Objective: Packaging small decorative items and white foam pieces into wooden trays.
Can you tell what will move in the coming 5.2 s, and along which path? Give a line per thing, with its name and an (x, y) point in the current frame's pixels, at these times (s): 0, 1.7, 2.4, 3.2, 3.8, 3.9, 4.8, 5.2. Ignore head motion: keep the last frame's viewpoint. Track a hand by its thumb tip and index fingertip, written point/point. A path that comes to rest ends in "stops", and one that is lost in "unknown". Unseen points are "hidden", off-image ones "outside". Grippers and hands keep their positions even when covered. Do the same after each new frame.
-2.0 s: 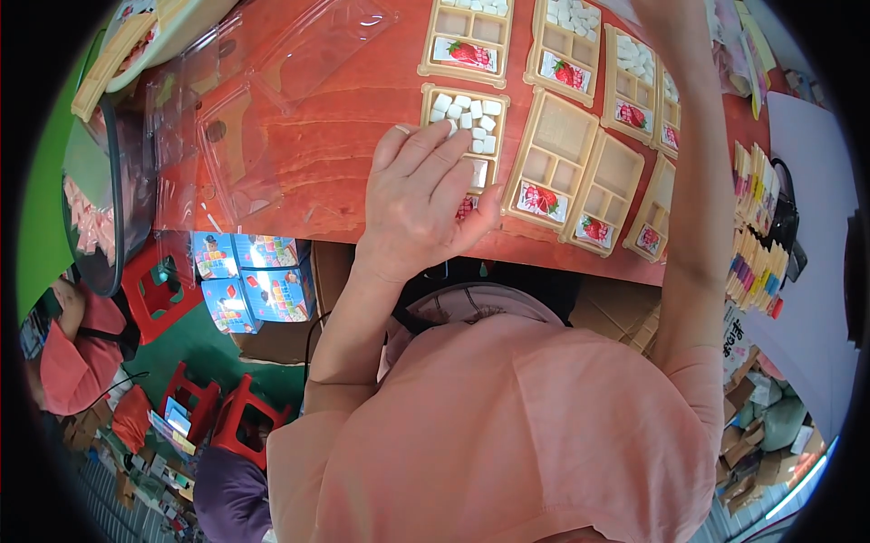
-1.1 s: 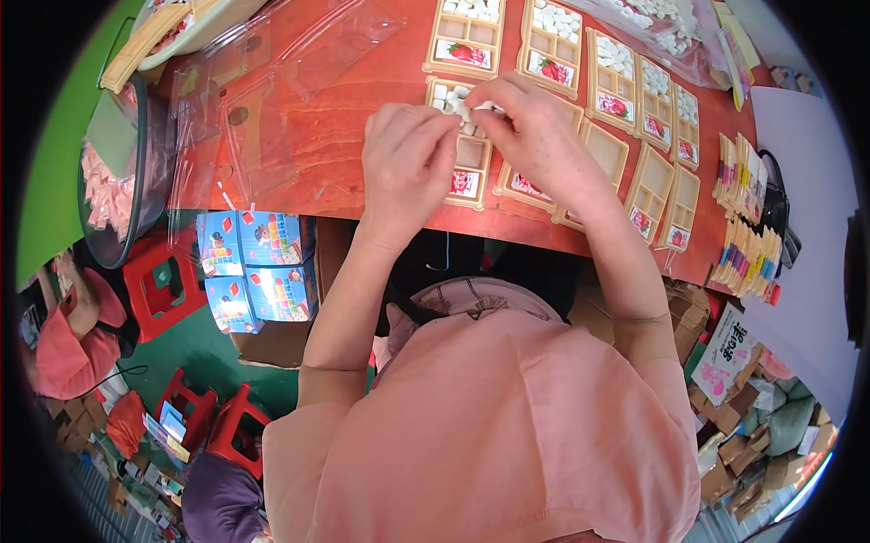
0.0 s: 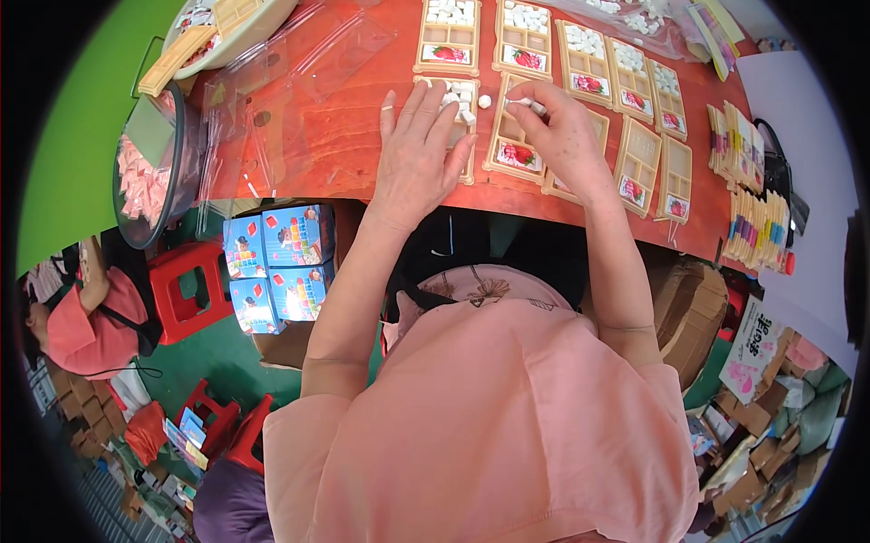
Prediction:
left hand: (467, 138)/(458, 103) (433, 120)/(432, 96) (429, 129)/(425, 108) (521, 191)/(521, 166) (531, 171)/(526, 137) (528, 167)/(523, 134) (542, 157)/(533, 116) (531, 141)/(524, 109)
right hand: (512, 106)/(514, 95) (489, 128)/(461, 107) outside outside (525, 110)/(525, 82) (531, 106)/(532, 79) (547, 108)/(547, 101) (558, 104)/(557, 97)

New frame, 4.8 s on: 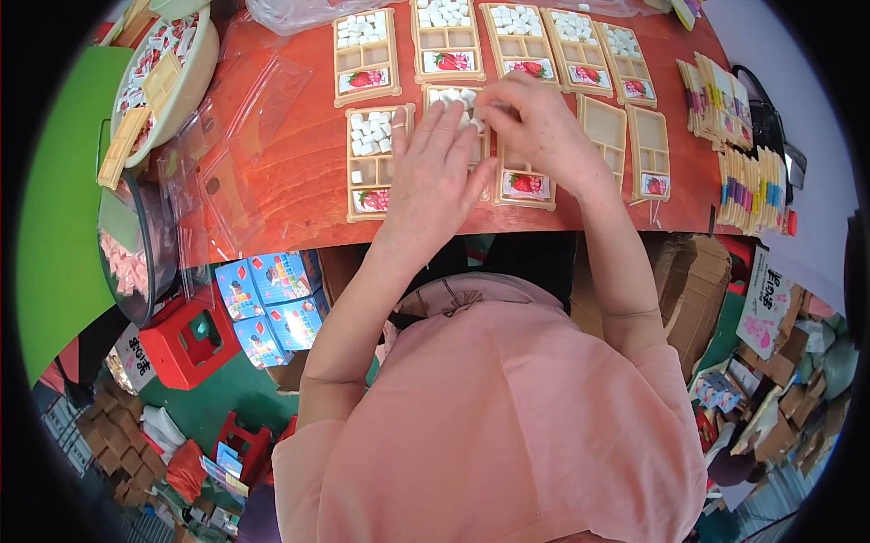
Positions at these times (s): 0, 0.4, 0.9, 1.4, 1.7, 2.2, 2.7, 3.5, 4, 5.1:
handful of white foam pieces: hidden hidden hidden hidden hidden hidden outside (514, 12) (531, 115) (536, 121)
left hand: (490, 164)/(471, 121) (475, 149)/(460, 116) (470, 170)/(459, 142) (470, 178)/(457, 152) (517, 181)/(506, 145) (502, 160)/(473, 112) (504, 178)/(486, 129) (517, 197)/(508, 160) (523, 186)/(511, 144) (489, 100)/(482, 88)
right hand: (485, 108)/(486, 100) (497, 101)/(496, 92) (507, 120)/(505, 104) (515, 116)/(519, 103) (548, 117)/(546, 107) outside outside (517, 8)/(509, 3) (531, 129)/(531, 98) (568, 139)/(563, 123)

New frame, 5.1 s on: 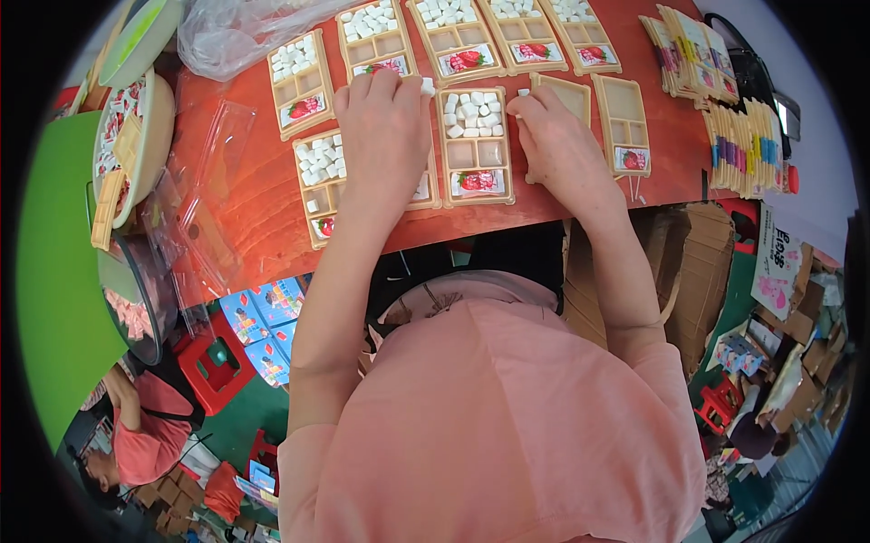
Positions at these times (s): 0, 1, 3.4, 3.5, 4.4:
handful of white foam pieces: hidden hidden outside outside (565, 103)
single white foam piece: (427, 86) (472, 91) hidden hidden hidden
left hand: (431, 102)/(420, 92) (470, 99)/(471, 89) (550, 245)/(539, 190) (550, 246)/(539, 190) (537, 234)/(534, 179)
right hand: (525, 125)/(517, 109) (558, 94)/(560, 87) outside outside (576, 113)/(575, 90)

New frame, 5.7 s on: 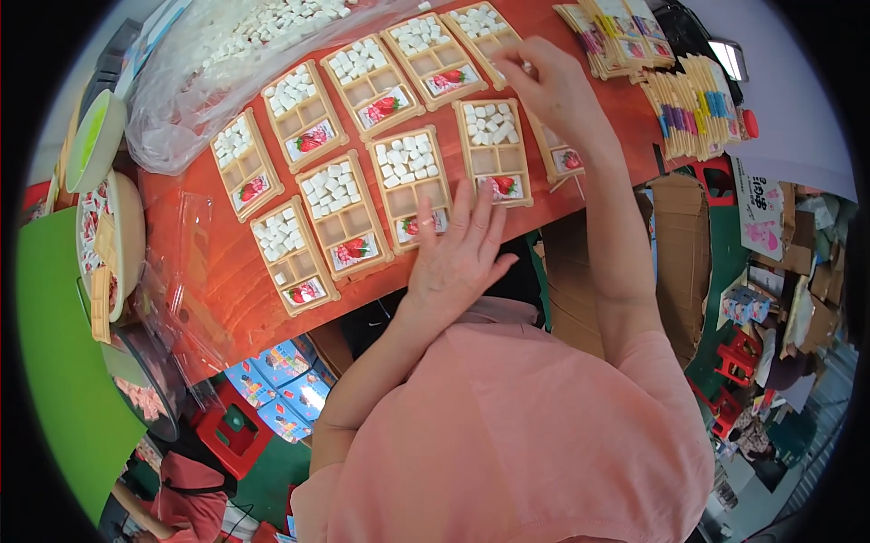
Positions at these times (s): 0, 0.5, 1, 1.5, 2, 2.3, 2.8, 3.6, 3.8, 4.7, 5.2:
wooden tray with strawberry packet: (495, 152) (495, 152) (495, 152) (495, 152) (495, 152) (495, 152) (495, 152) (477, 163) stops
handful of white foam pieces: (491, 124) (491, 124) (491, 124) (491, 124) (491, 124) (491, 124) (491, 124) (466, 142) stops
handful of white foam pieces: hidden hidden hidden hidden hidden hidden hidden hidden hidden (275, 17) outside
right hand: (505, 60)/(504, 52) (345, 6)/(350, 5) (452, 51)/(449, 47) (513, 125)/(513, 113) (516, 146)/(517, 136) (522, 153)/(525, 144) (504, 134)/(504, 123) (497, 151)/(483, 132) (496, 146)/(478, 129) (293, 37)/(301, 12) outside

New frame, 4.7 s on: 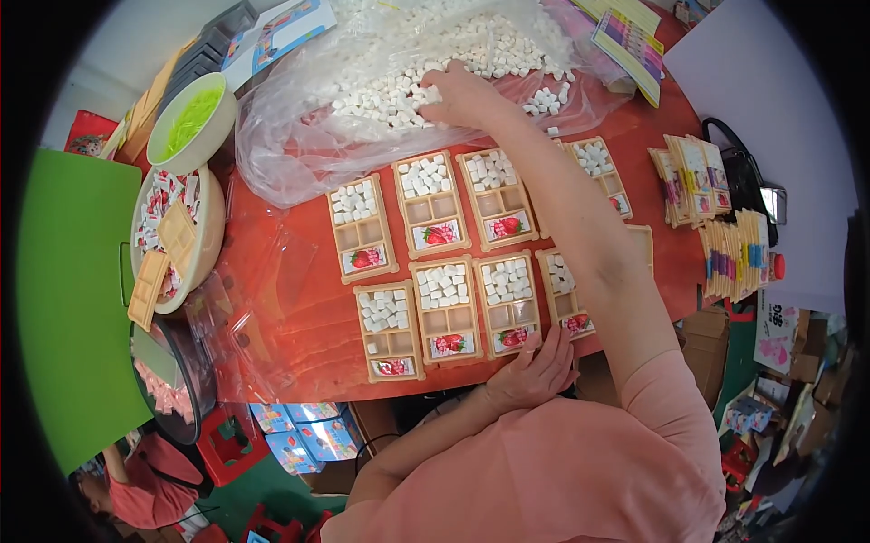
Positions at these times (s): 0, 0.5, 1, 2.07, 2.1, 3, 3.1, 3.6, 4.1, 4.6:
handful of white foam pieces: (430, 95) (524, 86) (662, 262) (683, 286) stops
left hand: (572, 371)/(564, 342) (568, 375)/(561, 348) (559, 365)/(556, 340) (617, 295)/(622, 266) (615, 293)/(618, 262) (628, 303)/(627, 262) (628, 303)/(627, 261) (635, 308)/(630, 260) (619, 313)/(617, 273) (616, 307)/(616, 264)
right hand: (423, 109)/(432, 84) (497, 74)/(496, 75) (623, 231)/(626, 222) (643, 250)/(642, 249) (641, 258)/(641, 256) (640, 212)/(632, 207) (653, 210)/(639, 207) (622, 212)/(627, 207) (612, 217)/(619, 211) (630, 263)/(631, 257)

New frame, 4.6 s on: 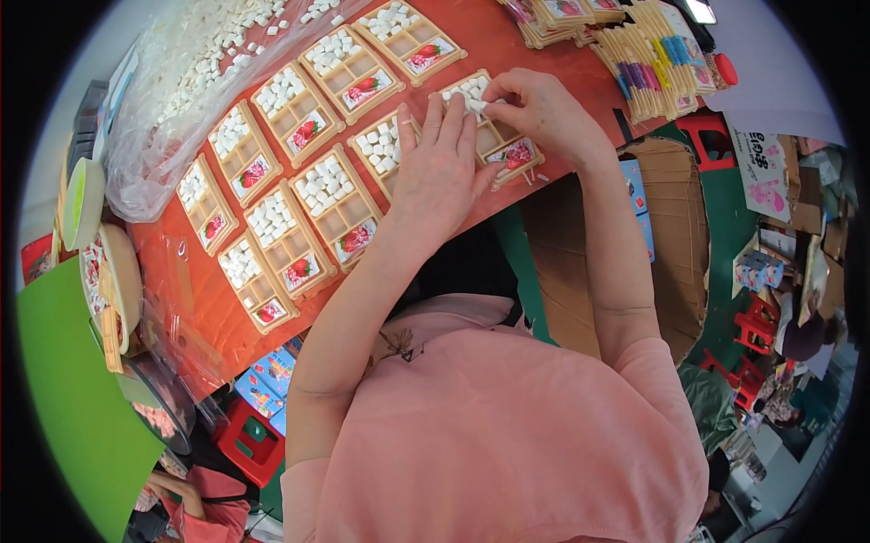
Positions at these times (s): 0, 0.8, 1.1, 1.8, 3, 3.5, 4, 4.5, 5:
wooden tray with strawberry packet: (491, 128) (490, 132) (483, 127) (476, 136) (439, 119) stops
handful of white foam pieces: (470, 95) (473, 103) (458, 95) (431, 103) hidden (448, 96) stops
small bunch of white foam pieces: hidden (494, 76) (506, 71) (490, 92) (369, 40) (391, 25) (411, 13) outside (440, 10)
left hand: (494, 163)/(468, 113) (510, 172)/(475, 113) (536, 179)/(493, 110) (514, 182)/(468, 111) (390, 295)/(355, 265) (390, 299)/(355, 271) unknown
right hand: (490, 106)/(495, 100) (494, 84)/(496, 80) (508, 74)/(503, 73) (493, 71)/(478, 69) (362, 47)/(342, 43) (383, 74)/(365, 63) (397, 18)/(400, 10) (418, 1)/outside (416, 19)/(421, 15)

